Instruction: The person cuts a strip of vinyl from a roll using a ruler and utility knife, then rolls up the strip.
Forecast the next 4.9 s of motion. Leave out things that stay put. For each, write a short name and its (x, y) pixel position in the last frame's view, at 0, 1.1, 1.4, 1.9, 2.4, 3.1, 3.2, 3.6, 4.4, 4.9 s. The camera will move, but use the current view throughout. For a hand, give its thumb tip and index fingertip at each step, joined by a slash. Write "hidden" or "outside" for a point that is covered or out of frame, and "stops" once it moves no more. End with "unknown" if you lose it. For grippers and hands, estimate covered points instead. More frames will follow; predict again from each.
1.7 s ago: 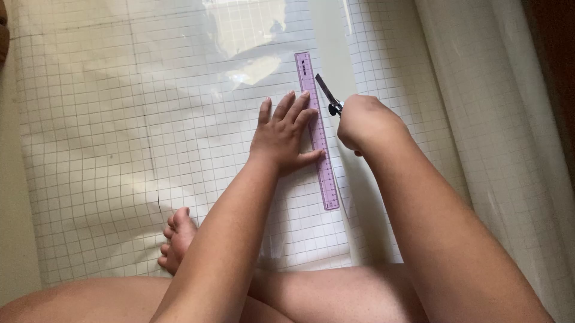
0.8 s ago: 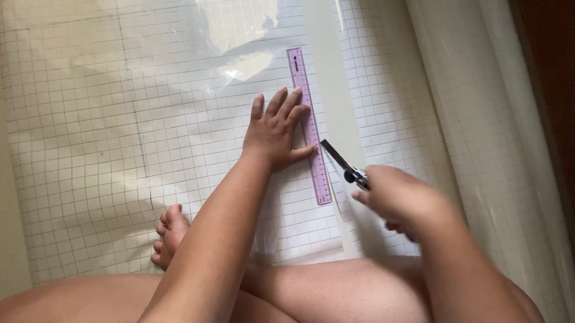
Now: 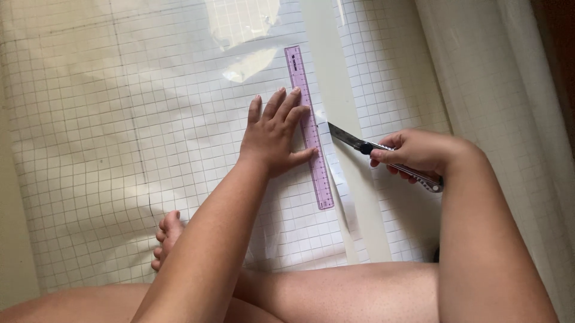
utility knife: (382, 154) (359, 139) (379, 141) (340, 126) (350, 115) (341, 133) (335, 147) (335, 152) (357, 183) (365, 151)
thin white vinyl offcut: (338, 175) (325, 156) (320, 153) (324, 134) (327, 121) (345, 192) (345, 192) (345, 192) (345, 192) (366, 130)
right hand: (374, 158)/(377, 168) (351, 130)/(352, 147) (372, 134)/(373, 147) (319, 143)/(338, 140) (336, 136)/(351, 129) (342, 147)/(348, 145) (341, 158)/(347, 160) (345, 163)/(349, 168) (363, 195)/(370, 198) (370, 163)/(373, 162)

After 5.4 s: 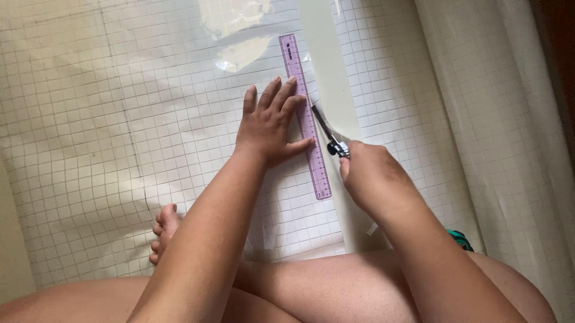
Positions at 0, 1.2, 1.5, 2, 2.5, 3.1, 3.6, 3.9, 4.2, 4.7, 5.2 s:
utility knife: (341, 150) (339, 149) (343, 148) (342, 159) (342, 165) (346, 163) (343, 147) (343, 150) (345, 165) (348, 183) (340, 149)
right hand: (345, 158)/(350, 160) (345, 158)/(352, 166) (349, 157)/(354, 164) (350, 168)/(354, 177) (349, 172)/(352, 182) (355, 173)/(359, 179) (351, 157)/(353, 162) (349, 160)/(353, 164) (352, 175)/(356, 182) (357, 195)/(363, 205) (346, 157)/(350, 167)

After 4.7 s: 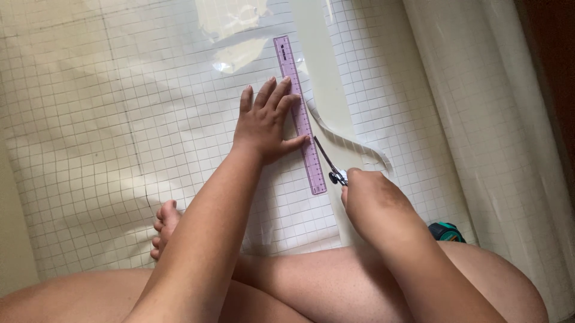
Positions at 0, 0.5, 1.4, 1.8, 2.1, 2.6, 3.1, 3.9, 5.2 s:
utility knife: (341, 178) (332, 145) (338, 159) (336, 165) (342, 169) (333, 145) (338, 160) (344, 164) (344, 177)
right hand: (350, 188)/(356, 199) (339, 152)/(343, 162) (343, 168)/(349, 177) (344, 173)/(349, 181) (352, 180)/(359, 190) (339, 150)/(346, 163) (343, 170)/(350, 183) (352, 171)/(357, 182) (352, 184)/(358, 196)

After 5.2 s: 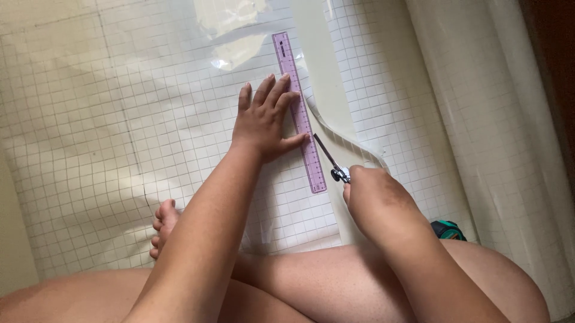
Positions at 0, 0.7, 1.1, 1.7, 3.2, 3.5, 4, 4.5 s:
pink plastic ruler: (299, 112) (299, 112) (299, 112) (299, 112) (299, 112) (294, 113) (291, 115) (287, 126)
utility knife: (344, 175) (335, 146) (341, 169) (346, 157) (377, 140) (387, 136) (359, 123) (351, 111)
thin white vinyl offcut: (353, 147) (353, 147) (353, 147) (353, 147) (361, 139) (369, 141) (328, 141) (328, 141)
left hand: (308, 137)/(295, 97) (308, 138)/(294, 98) (308, 139)/(295, 98) (308, 139)/(295, 97) (304, 136)/(292, 98) (301, 138)/(289, 94) (293, 135)/(292, 94) (290, 138)/(289, 100)
right hand: (352, 183)/(359, 194) (342, 154)/(345, 163) (348, 184)/(355, 193) (352, 165)/(356, 172) (376, 149)/(376, 146) (383, 137)/(378, 149) (353, 130)/(357, 117) (349, 115)/(352, 103)

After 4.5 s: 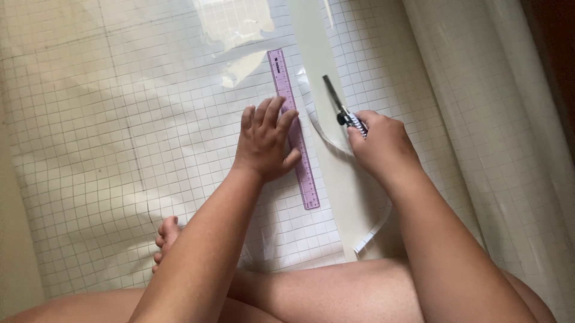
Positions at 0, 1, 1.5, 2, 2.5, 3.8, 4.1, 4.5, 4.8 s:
pink plastic ruler: (295, 129) (295, 129) (295, 129) (295, 129) (295, 129) (309, 116) (307, 113) (298, 120) (256, 164)
utility knife: (355, 126) outside (366, 303) hidden outside hidden hidden hidden hidden
left hand: (294, 152)/(293, 115) (276, 160)/(278, 140) (231, 200)/(226, 181) (213, 164)/(209, 143) (175, 214)/(169, 198) (166, 256)/(150, 215) (163, 259)/(147, 219) stops
right hand: (353, 131)/(356, 118) (343, 150)/(345, 145) (350, 164)/(353, 153) (278, 151)/(279, 133) (328, 196)/(333, 189) (312, 203)/(323, 164) (325, 170)/(347, 150) (326, 164)/(336, 157) (312, 179)/(323, 169)

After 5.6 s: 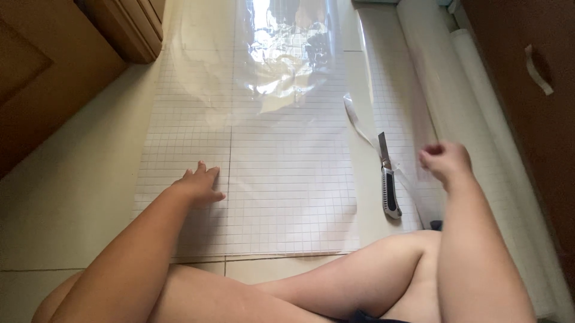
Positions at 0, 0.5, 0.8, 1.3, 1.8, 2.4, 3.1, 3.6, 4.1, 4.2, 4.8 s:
pink plastic ruler: (420, 112) (418, 152) stops
clear grid-backed vinyl sheet: (252, 126) (252, 126) (252, 126) (250, 134) (255, 127) (251, 124) (254, 125) (253, 121) (252, 124) (253, 126) (260, 141)
left hand: (223, 196)/(216, 170) (209, 190)/(198, 159) (232, 209)/(228, 168) (265, 255)/(264, 179) (221, 198)/(221, 197) (221, 167)/(216, 137) (230, 176)/(216, 167) (231, 162)/(226, 151) (212, 186)/(226, 171) (216, 193)/(226, 181) (225, 220)/(235, 206)
right hand: (417, 158)/(420, 156) (390, 165)/(402, 167) (330, 189)/(363, 177) (349, 164)/(364, 155) (378, 145)/(379, 145) (310, 198)/(296, 161) (313, 175)/(315, 159) (306, 176)/(300, 159) (321, 178)/(314, 168) (326, 178)/(316, 170) (330, 216)/(326, 202)

